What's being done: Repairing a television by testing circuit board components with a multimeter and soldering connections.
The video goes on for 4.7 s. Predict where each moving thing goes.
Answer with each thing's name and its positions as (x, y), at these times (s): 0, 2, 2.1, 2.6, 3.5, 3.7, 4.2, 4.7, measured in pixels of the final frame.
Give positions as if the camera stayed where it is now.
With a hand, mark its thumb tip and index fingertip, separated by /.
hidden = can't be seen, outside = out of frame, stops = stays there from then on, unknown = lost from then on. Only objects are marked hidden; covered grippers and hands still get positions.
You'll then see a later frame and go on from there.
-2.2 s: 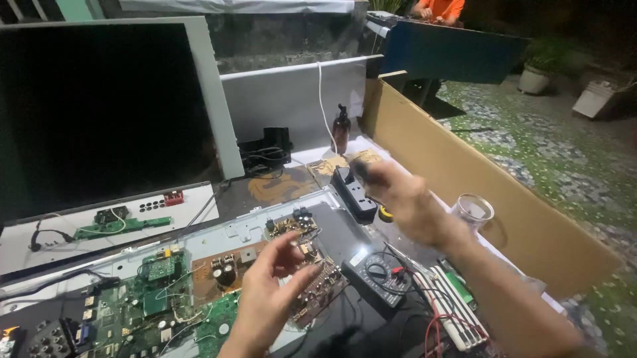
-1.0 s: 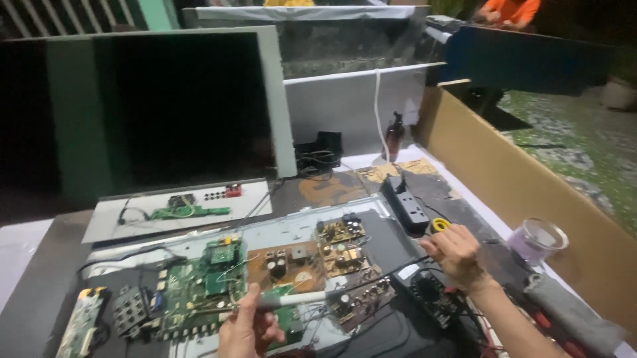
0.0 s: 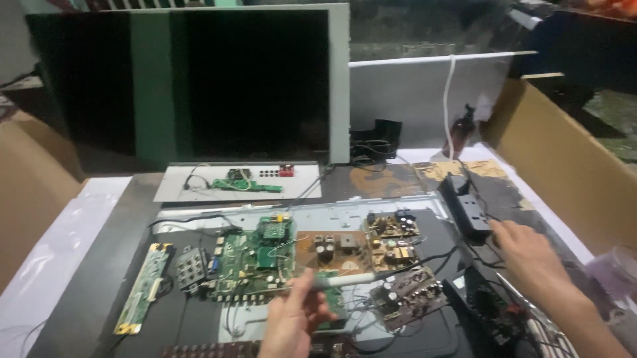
white and grey soldering iron: (323, 282) (311, 244) (308, 247) (297, 267) (295, 276) (292, 281) (294, 279) (290, 283)
right hand: (519, 258)/(490, 225) (303, 239)/(290, 243) (298, 243)/(285, 248) (285, 266)/(275, 267) (285, 278)/(274, 272) (281, 285)/(272, 277) (283, 282)/(274, 276) (277, 288)/(269, 280)

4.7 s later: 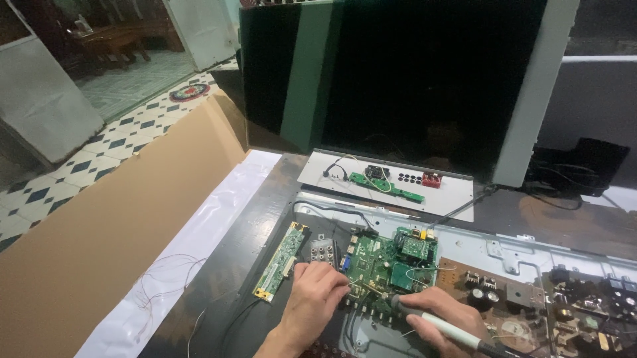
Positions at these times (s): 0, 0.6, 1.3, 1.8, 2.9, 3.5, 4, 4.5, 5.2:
white and grey soldering iron: (425, 315) (423, 316) (421, 315) (422, 317) (426, 315) (419, 316) (414, 322) stops
left hand: (348, 288)/(343, 288) (348, 287)/(344, 288) (349, 286)/(345, 288) (346, 278)/(335, 263) (344, 280)/(344, 266) (350, 288)/(344, 282) stops
right hand: (409, 315)/(399, 301) (408, 314)/(397, 303) (406, 312)/(393, 302) (406, 314)/(394, 302) (412, 314)/(402, 300) (404, 314)/(393, 304) (397, 320)/(391, 307) stops

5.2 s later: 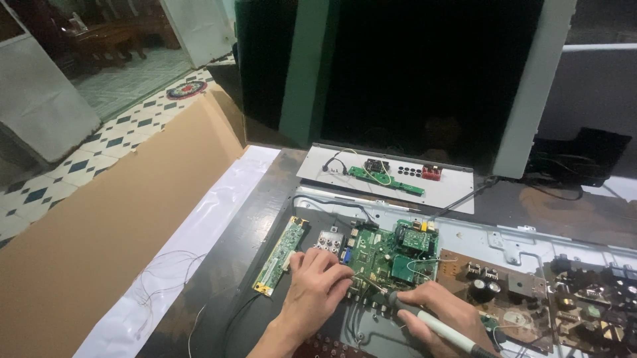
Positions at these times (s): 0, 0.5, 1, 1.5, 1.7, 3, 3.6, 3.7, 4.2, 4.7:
left hand: (349, 280)/(349, 276) (351, 279)/(348, 277) (350, 279)/(349, 276) (351, 280)/(349, 276) (350, 279)/(349, 276) (350, 280)/(349, 276) (350, 280)/(349, 275) (350, 280)/(348, 276) (350, 280)/(349, 276) (338, 272)/(345, 269)

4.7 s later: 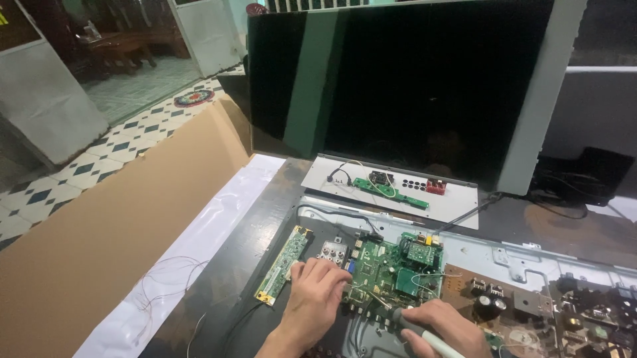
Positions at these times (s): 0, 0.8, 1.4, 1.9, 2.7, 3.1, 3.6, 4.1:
left hand: (341, 283)/(348, 280) (340, 285)/(337, 286) (339, 282)/(338, 286) (346, 285)/(346, 283) (352, 294)/(353, 284) stops

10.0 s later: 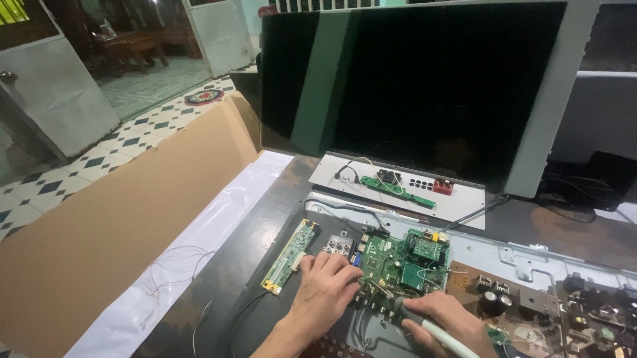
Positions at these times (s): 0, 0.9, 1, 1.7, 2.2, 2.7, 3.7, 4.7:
white and grey soldering iron: (425, 321) (431, 323) (432, 322) (429, 319) (430, 319) (430, 318) (433, 282) (428, 286)
right hand: (404, 325)/(400, 303) (411, 319)/(407, 308) (411, 319)/(406, 309) (409, 320)/(407, 303) (410, 317)/(406, 303) (409, 318)/(404, 305) (410, 279)/(406, 284) (398, 284)/(402, 282)

